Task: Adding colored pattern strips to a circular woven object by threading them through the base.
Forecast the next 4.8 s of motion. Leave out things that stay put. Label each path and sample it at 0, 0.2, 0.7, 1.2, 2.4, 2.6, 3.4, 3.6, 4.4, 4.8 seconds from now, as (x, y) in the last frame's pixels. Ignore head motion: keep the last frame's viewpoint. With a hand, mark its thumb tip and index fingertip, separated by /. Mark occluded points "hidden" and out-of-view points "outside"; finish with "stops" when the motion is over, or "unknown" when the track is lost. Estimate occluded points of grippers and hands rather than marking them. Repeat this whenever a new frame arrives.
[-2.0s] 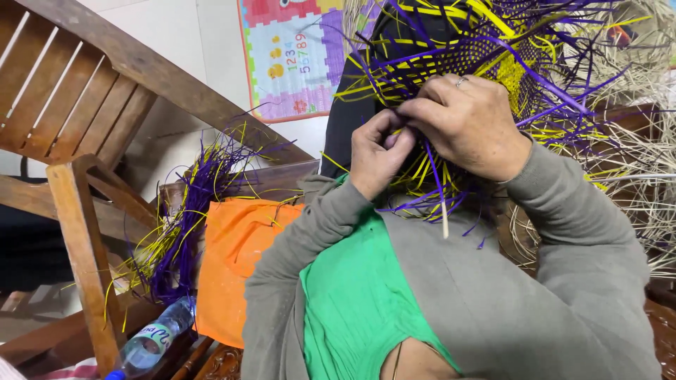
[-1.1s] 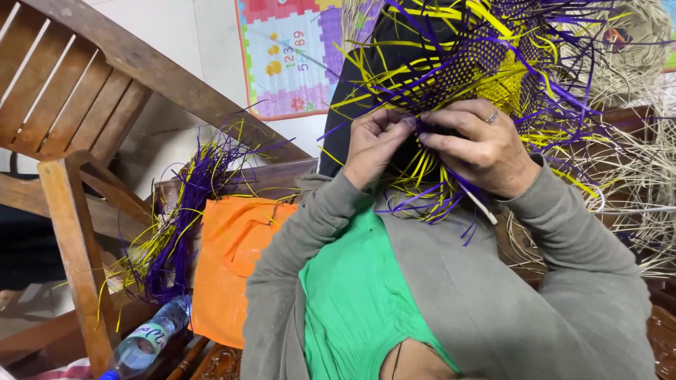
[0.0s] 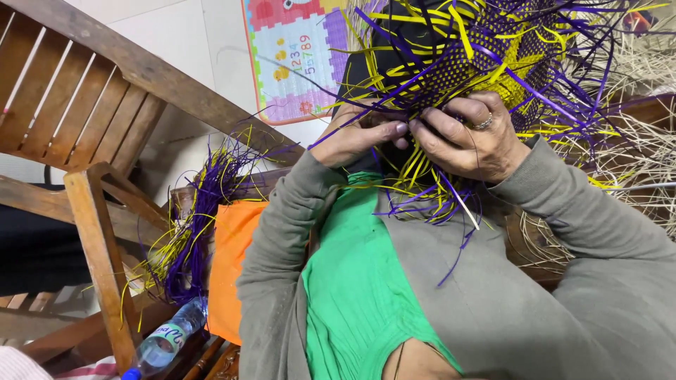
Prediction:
purple and yellow woven hat with star: (488, 63) (488, 64) (478, 70) (477, 76) (472, 76) (472, 74) (468, 83) (468, 82) (477, 84) (475, 79)
left hand: (407, 126)/(412, 119) (410, 121)/(412, 118) (403, 116)/(405, 113) (401, 121)/(402, 116) (399, 121)/(403, 123) (399, 122)/(402, 122) (402, 121)/(403, 123) (399, 124)/(400, 124) (393, 127)/(391, 127) (397, 121)/(397, 118)
right hand: (420, 132)/(417, 128) (420, 130)/(418, 128) (417, 130)/(409, 122) (419, 130)/(408, 112) (415, 137)/(407, 117) (407, 130)/(405, 121) (432, 90)/(434, 92) (448, 84)/(465, 87) (395, 105)/(390, 111) (398, 111)/(401, 103)

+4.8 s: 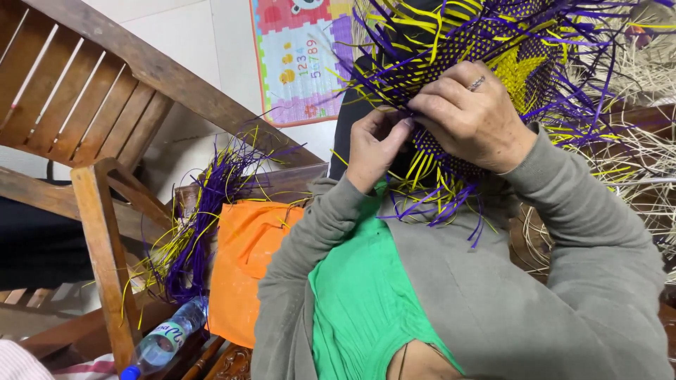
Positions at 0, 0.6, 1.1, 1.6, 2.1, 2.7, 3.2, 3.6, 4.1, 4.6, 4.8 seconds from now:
purple and yellow woven hat with star: (488, 80) (497, 78) (514, 71) (490, 67) (447, 64) (435, 63) (433, 61) (427, 66) (433, 72) (454, 69) (454, 69)
thin dark purple strip: hidden hidden hidden hidden (627, 55) (595, 91) (637, 89) (666, 107) outside outside outside
left hand: (409, 121)/(408, 119) (411, 130)/(412, 123) (404, 121)/(405, 133) (379, 107)/(385, 117) (348, 97)/(350, 116) (339, 94)/(337, 117) (338, 95)/(337, 113) (333, 95)/(336, 111) (335, 96)/(340, 112) (427, 199)/(436, 192) (590, 189)/(634, 146)
right hand: (413, 109)/(415, 101) (421, 111)/(429, 119) (449, 116)/(436, 118) (495, 135)/(464, 122) outside (624, 109)/(627, 102) outside outside outside outside outside

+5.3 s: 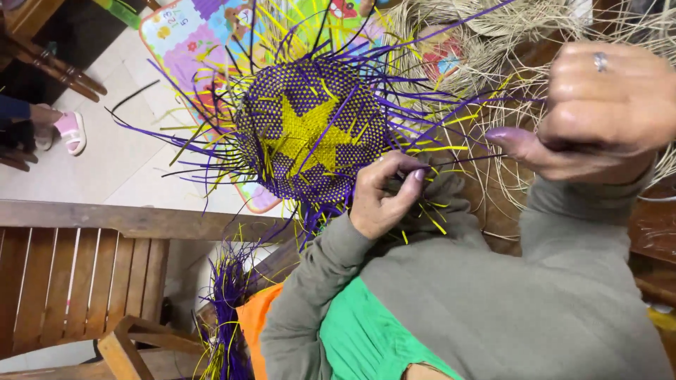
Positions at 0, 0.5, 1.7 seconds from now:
left hand: (420, 175)/(424, 175) (436, 175)/(446, 166) unknown
right hand: (484, 137)/(555, 137) (492, 96)/(557, 119) (356, 200)/(356, 203)

